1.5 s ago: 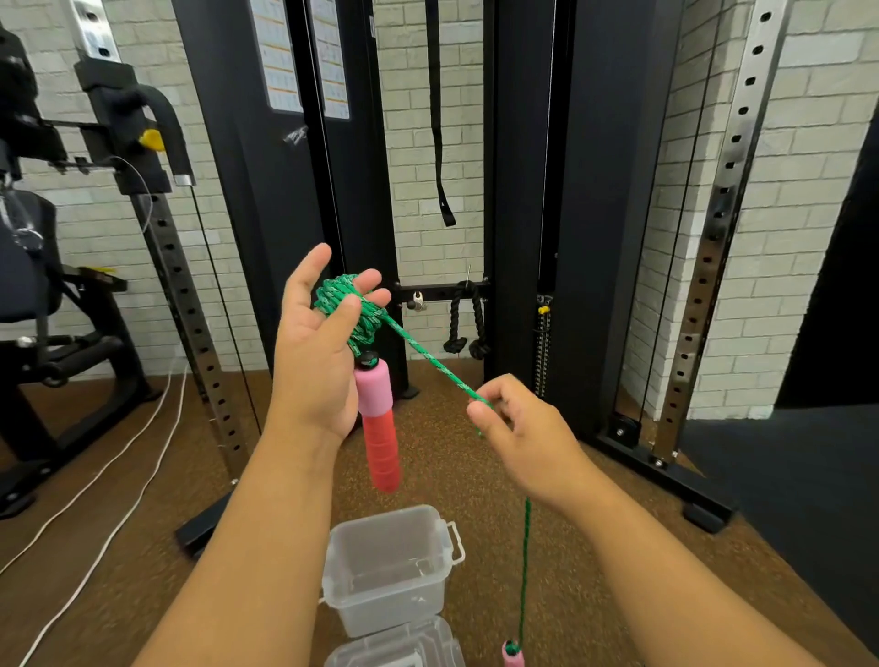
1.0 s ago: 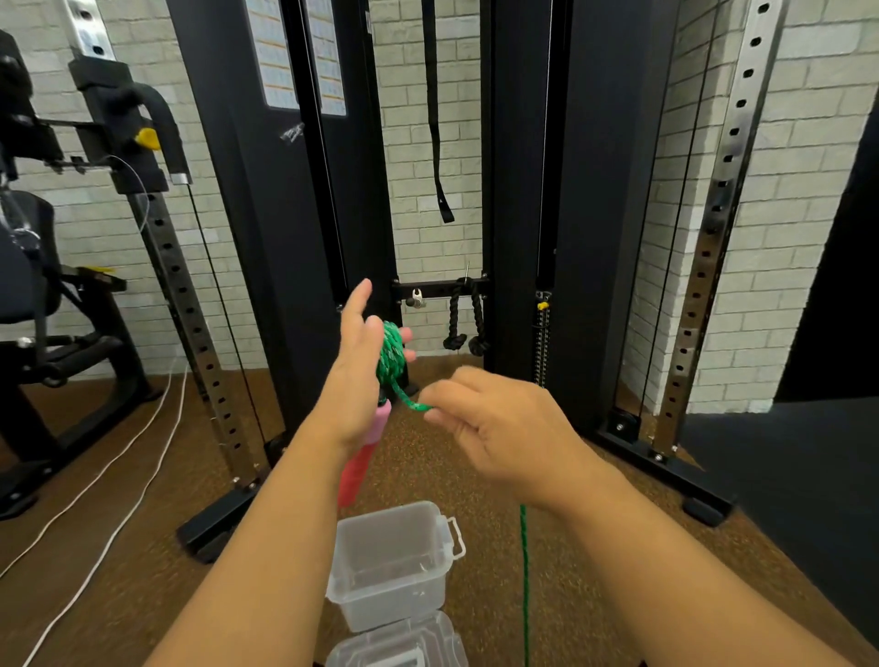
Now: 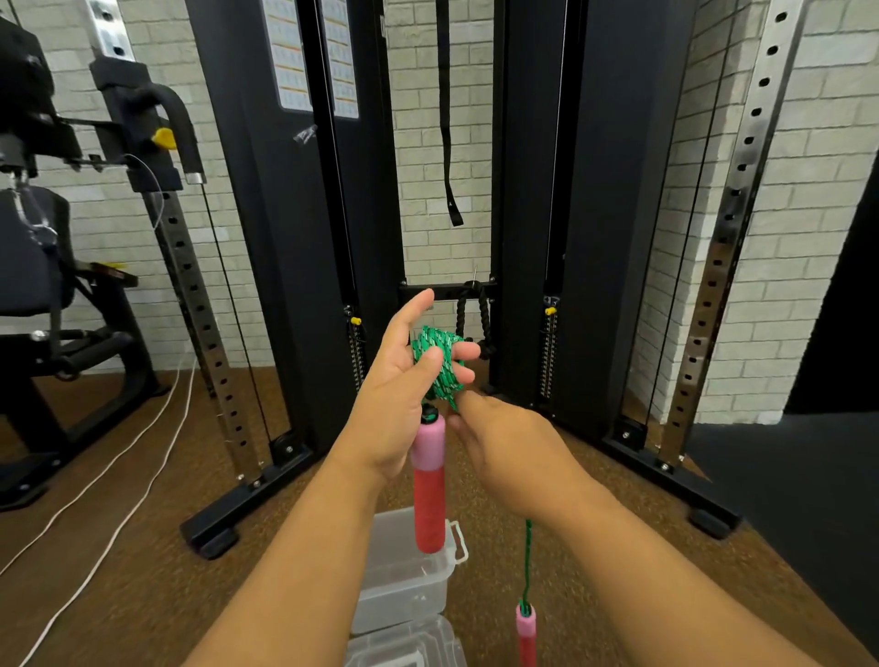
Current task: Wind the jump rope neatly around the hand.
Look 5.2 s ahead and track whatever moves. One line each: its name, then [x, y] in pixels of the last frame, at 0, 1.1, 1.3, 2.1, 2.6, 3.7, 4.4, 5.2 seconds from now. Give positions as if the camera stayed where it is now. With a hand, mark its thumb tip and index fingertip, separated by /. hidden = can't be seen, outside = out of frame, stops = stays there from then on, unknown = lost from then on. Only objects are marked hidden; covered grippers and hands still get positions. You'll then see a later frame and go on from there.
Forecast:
green jump rope with pink and red handles: [439, 377] [439, 361] [408, 334] [449, 390] [427, 344] [445, 378] [442, 389] [455, 382]
left hand: [437, 351]/[440, 292] [471, 371]/[443, 291] [431, 342]/[416, 271] [477, 398]/[473, 315] [424, 324]/[412, 260] [461, 357]/[431, 280] [463, 374]/[461, 294] [471, 362]/[455, 300]
right hand: [448, 415]/[455, 416] [477, 386]/[460, 386] [458, 423]/[441, 399] [476, 356]/[464, 358] [451, 405]/[445, 398] [474, 367]/[437, 366] [460, 386]/[437, 390] [473, 367]/[444, 384]

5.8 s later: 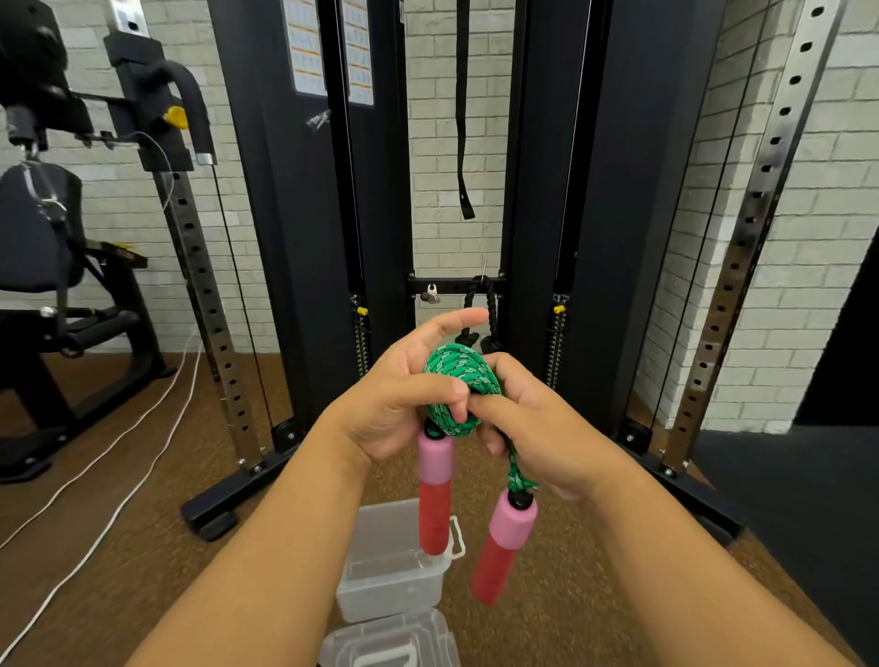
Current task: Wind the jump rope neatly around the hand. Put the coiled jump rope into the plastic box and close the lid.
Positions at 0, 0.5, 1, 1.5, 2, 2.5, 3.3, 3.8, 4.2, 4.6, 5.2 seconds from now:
green jump rope with pink and red handles: [457, 399] [455, 415] [456, 465] [459, 481] [475, 467] [487, 523] [495, 570] [486, 572] [489, 576] [489, 564] [489, 564]
clear plastic box: [391, 560] [391, 560] [391, 560] [390, 534] [437, 530] [502, 608] [497, 590] stops
clear plastic lid with handle: [390, 646] [390, 646] [390, 646] [390, 646] [390, 646] [390, 646] [390, 646] [390, 646] [390, 646] [390, 646] [384, 615]
left hand: [470, 400]/[493, 324] [464, 421]/[461, 365] [421, 441]/[415, 446] [387, 550]/[374, 567] [421, 556]/[415, 542] [463, 612]/[448, 568] [499, 605]/[485, 549] [495, 632]/[479, 622] [496, 633]/[486, 622] [411, 605]/[413, 594] [383, 623]/[376, 618]
right hand: [463, 397]/[450, 380] [456, 413]/[456, 403] [460, 460]/[462, 449] [465, 486]/[465, 474] [482, 465]/[481, 455] [496, 530]/[492, 520] [498, 572]/[499, 572] [497, 619]/[495, 627] [503, 638]/[504, 643] [505, 635]/[498, 632] [444, 659]/[462, 605]

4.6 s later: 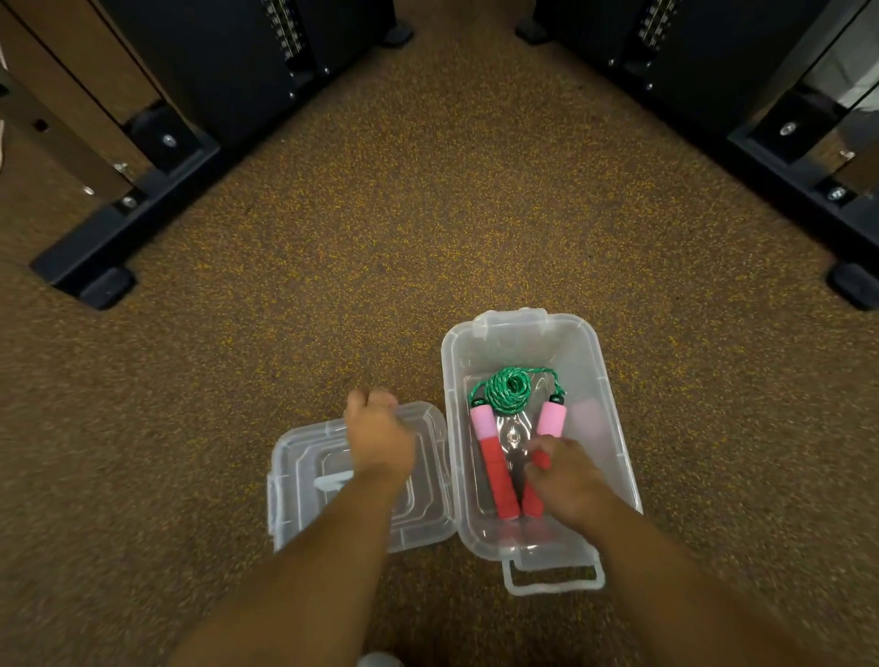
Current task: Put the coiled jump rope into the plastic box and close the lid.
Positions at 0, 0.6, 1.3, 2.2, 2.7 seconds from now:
green jump rope with pink and red handles: [511, 404] [511, 404] [511, 404] [514, 417] [478, 417]
clear plastic box: [533, 435] [533, 435] [533, 435] [525, 439] [495, 420]
clear plastic lid with handle: [360, 481] [342, 444] [524, 443] [532, 426] [498, 412]
left hand: [387, 419]/[391, 400] [350, 437]/[342, 423] [504, 390]/[490, 367] [454, 393]/[452, 413] [461, 452]/[472, 461]
right hand: [530, 462]/[519, 450] [435, 528]/[465, 436] [597, 460]/[621, 428] [623, 440]/[644, 404] [583, 418]/[645, 406]

